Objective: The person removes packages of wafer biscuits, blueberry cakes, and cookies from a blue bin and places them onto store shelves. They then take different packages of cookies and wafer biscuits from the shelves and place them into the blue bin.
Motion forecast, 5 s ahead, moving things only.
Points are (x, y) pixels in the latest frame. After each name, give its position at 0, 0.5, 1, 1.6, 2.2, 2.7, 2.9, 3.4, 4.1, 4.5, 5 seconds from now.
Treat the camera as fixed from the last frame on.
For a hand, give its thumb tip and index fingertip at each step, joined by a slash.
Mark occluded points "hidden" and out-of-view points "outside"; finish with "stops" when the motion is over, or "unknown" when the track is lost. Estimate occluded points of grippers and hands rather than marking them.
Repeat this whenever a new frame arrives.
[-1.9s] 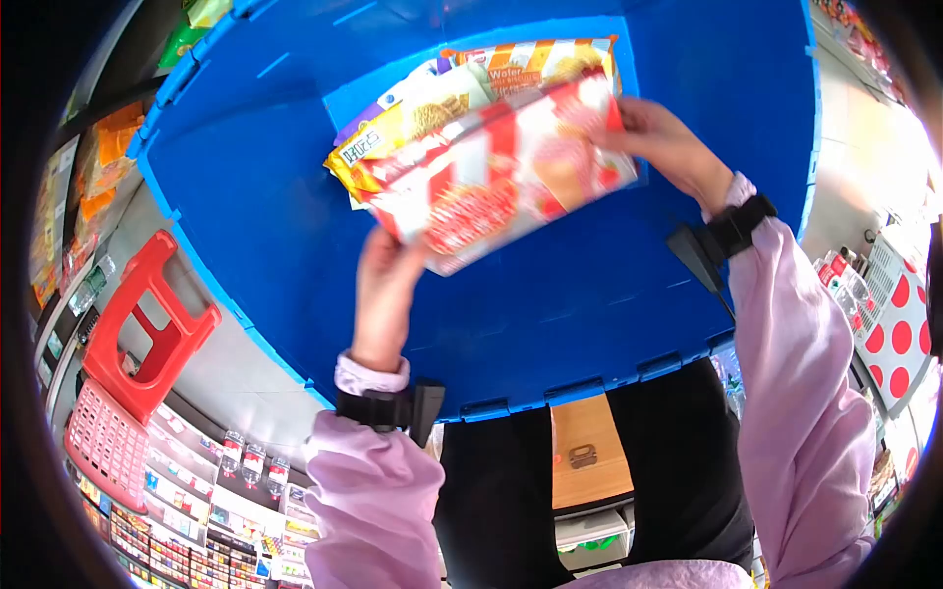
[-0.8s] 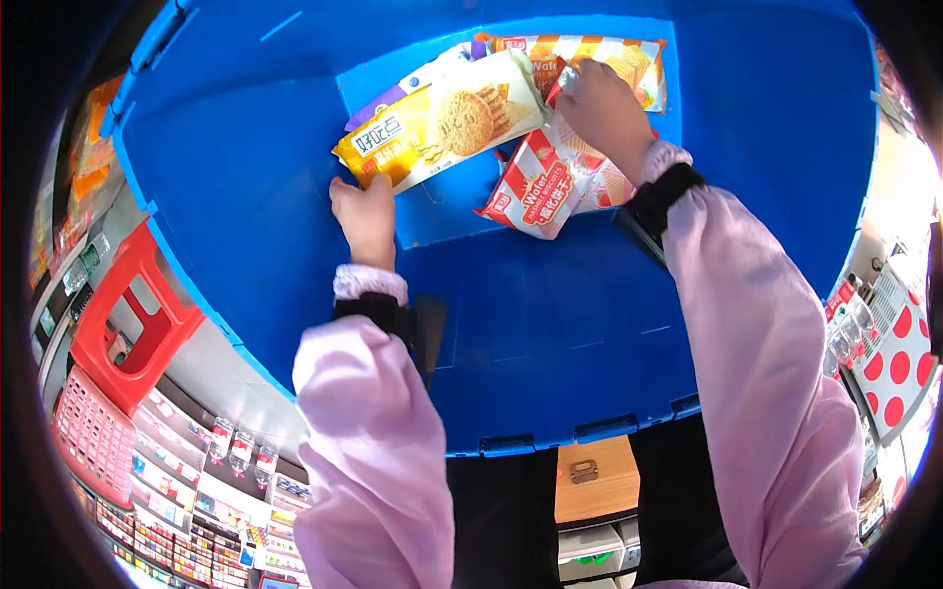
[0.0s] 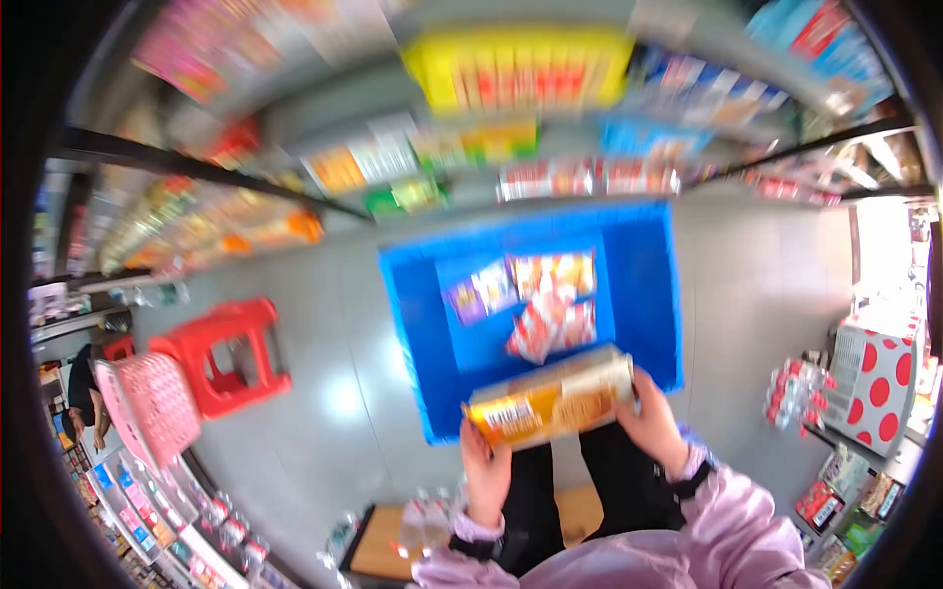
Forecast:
yellow and white cookie pack: (550, 402) outside hidden hidden hidden hidden hidden hidden hidden hidden hidden
left hand: (499, 436)/(473, 410) outside unknown
right hand: (618, 404)/(627, 370) outside unknown

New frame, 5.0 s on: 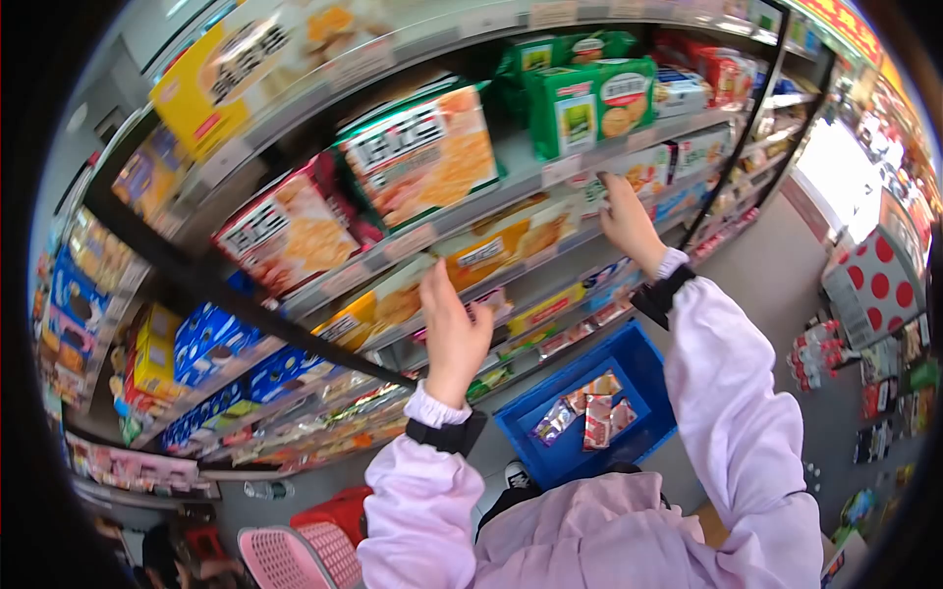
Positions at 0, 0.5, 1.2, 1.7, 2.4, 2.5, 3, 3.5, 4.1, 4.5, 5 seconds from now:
yellow and white cookie pack: (513, 241) (533, 227) (512, 237) (512, 237) (512, 237) hidden hidden hidden hidden hidden hidden
left hand: (476, 302)/(444, 258) (506, 240)/(517, 211) (534, 339)/(539, 307) (566, 448)/(569, 441) (607, 449)/(608, 443) (613, 449)/(614, 444) (602, 450)/(601, 445) (589, 442)/(587, 446) (584, 441)/(579, 441) (601, 437)/(598, 437) (578, 416)/(576, 414)
right hand: (605, 209)/(601, 177) (613, 186)/(593, 164) (637, 287)/(631, 255) (585, 452)/(581, 442) (630, 446)/(628, 439) (639, 443)/(636, 437) (635, 433)/(632, 429) (609, 400)/(607, 389) (624, 419)/(625, 416) (631, 411)/(633, 413) (621, 391)/(625, 387)

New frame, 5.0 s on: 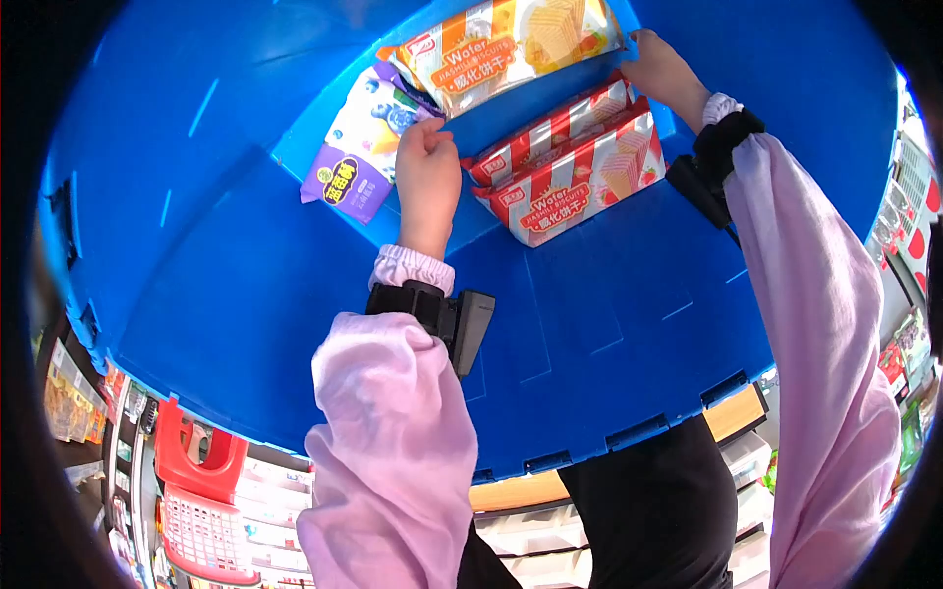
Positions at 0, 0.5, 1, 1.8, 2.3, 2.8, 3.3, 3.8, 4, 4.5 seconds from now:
orange and white striped wafer pack: (505, 47) (505, 47) (504, 61) (496, 49) (494, 44) (497, 42) (524, 44) (655, 258) (627, 317) (561, 217)
left hand: (444, 139)/(440, 123) (445, 213)/(439, 199) (433, 113)/(412, 93) (476, 164)/(440, 126) (382, 213)/(366, 199) (441, 90)/(423, 63) (467, 93)/(454, 78) (504, 318)/(510, 296) (478, 384)/(483, 344) (455, 311)/(433, 253)
right hand: (624, 61)/(633, 50) (660, 110)/(666, 93) (611, 37)/(625, 7) (586, 44)/(609, 12) (465, 122)/(454, 77) (577, 34)/outside (614, 27)/(629, 21) (836, 339)/(852, 317) (786, 370)/(801, 354) (751, 240)/(754, 200)

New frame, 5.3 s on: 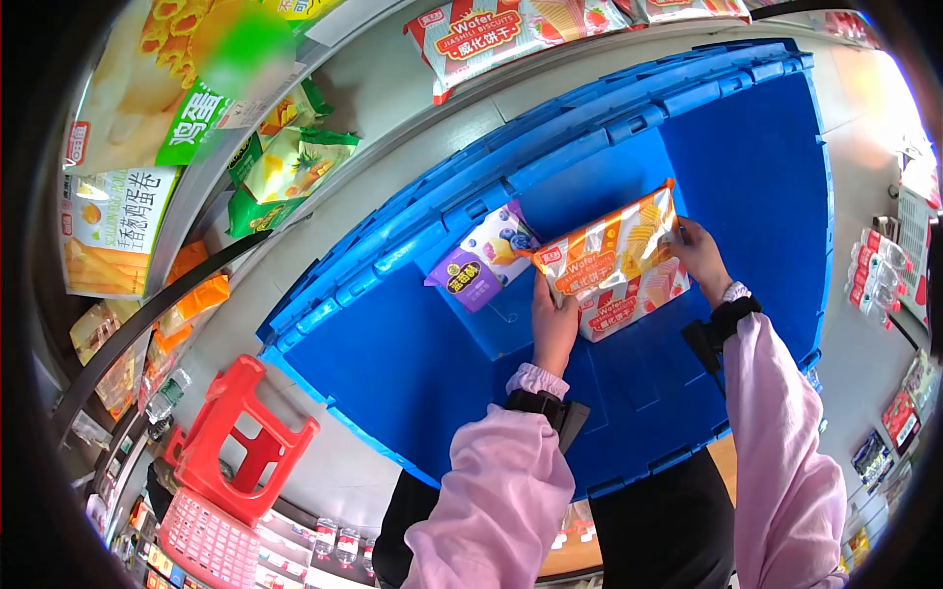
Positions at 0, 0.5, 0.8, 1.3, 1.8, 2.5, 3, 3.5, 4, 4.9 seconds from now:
orange and white striped wafer pack: (604, 247) (627, 307) (655, 420) (619, 511) outside hidden outside (715, 528) (766, 577) hidden
left hand: (571, 293)/(552, 263) (567, 361)/(538, 321) (549, 477)/(512, 423) (526, 543)/(497, 497) outside unknown
right hand: (667, 246)/(672, 219) (718, 298)/(723, 277) (773, 413)/(782, 380) (736, 501)/(746, 475) outside unknown

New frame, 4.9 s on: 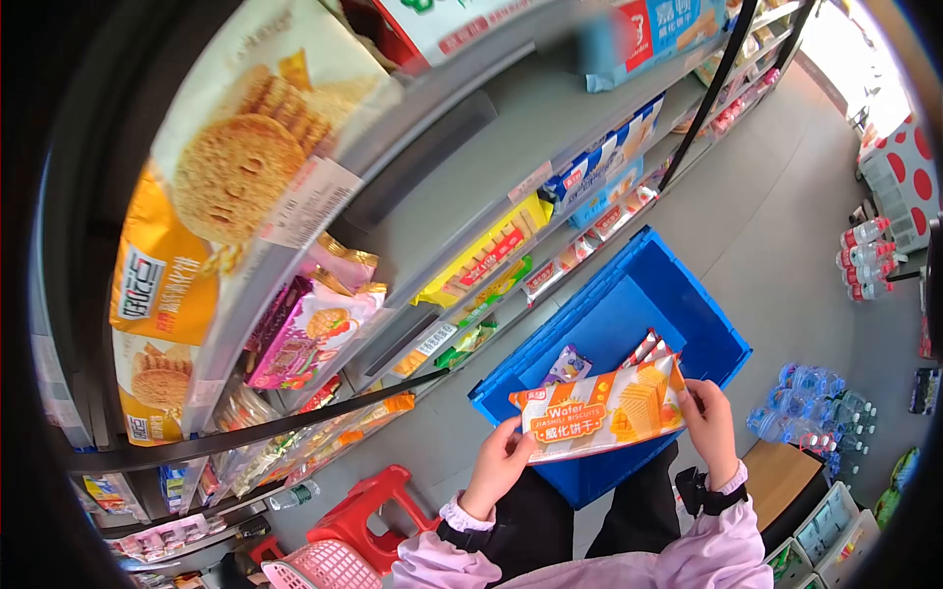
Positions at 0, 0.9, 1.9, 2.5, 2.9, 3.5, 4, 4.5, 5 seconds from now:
orange and white striped wafer pack: (604, 411) (609, 440) (491, 176) (472, 184) stops
left hand: (532, 436)/(528, 418) (497, 529)/(470, 471) (405, 250)/(387, 225) (410, 239)/(384, 204) (429, 328)/(373, 268) (621, 468)/(621, 453) (576, 435)/(572, 425) (556, 403)/(554, 402) (562, 395)/(561, 389)
right hand: (684, 397)/(686, 386) (747, 474)/(752, 446) (584, 113)/(571, 72) (548, 114)/(544, 76) (618, 275)/(611, 191) (694, 452)/(685, 439) (628, 420)/(624, 415) (600, 372)/(597, 362) (592, 374)/(595, 367)

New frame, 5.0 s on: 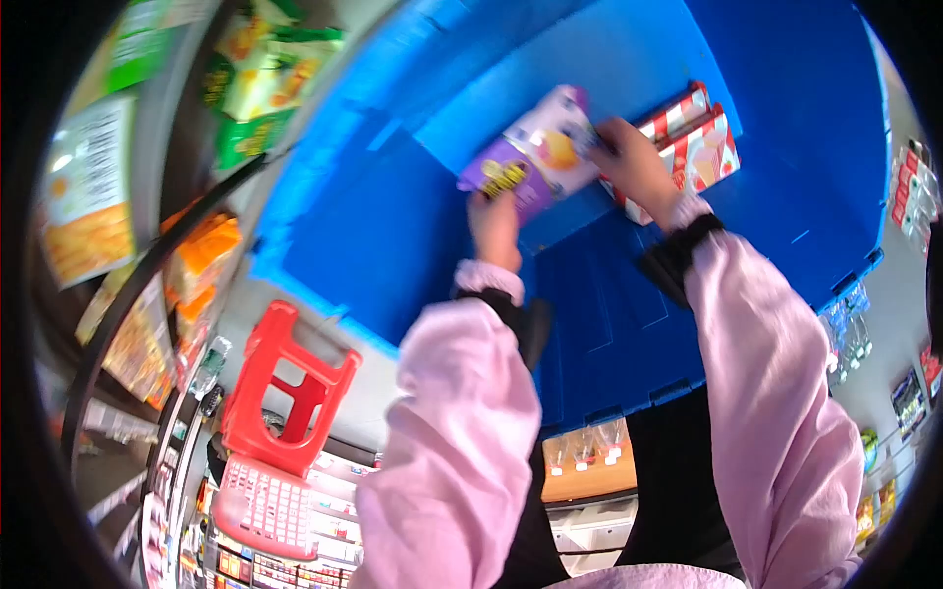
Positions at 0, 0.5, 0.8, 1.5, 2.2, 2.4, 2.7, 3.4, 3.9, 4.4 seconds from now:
purple and white blueberry cake pack: (533, 155) outside hidden hidden hidden hidden hidden hidden hidden (106, 498)
left hand: (510, 190)/(508, 172) outside/(426, 574) unknown

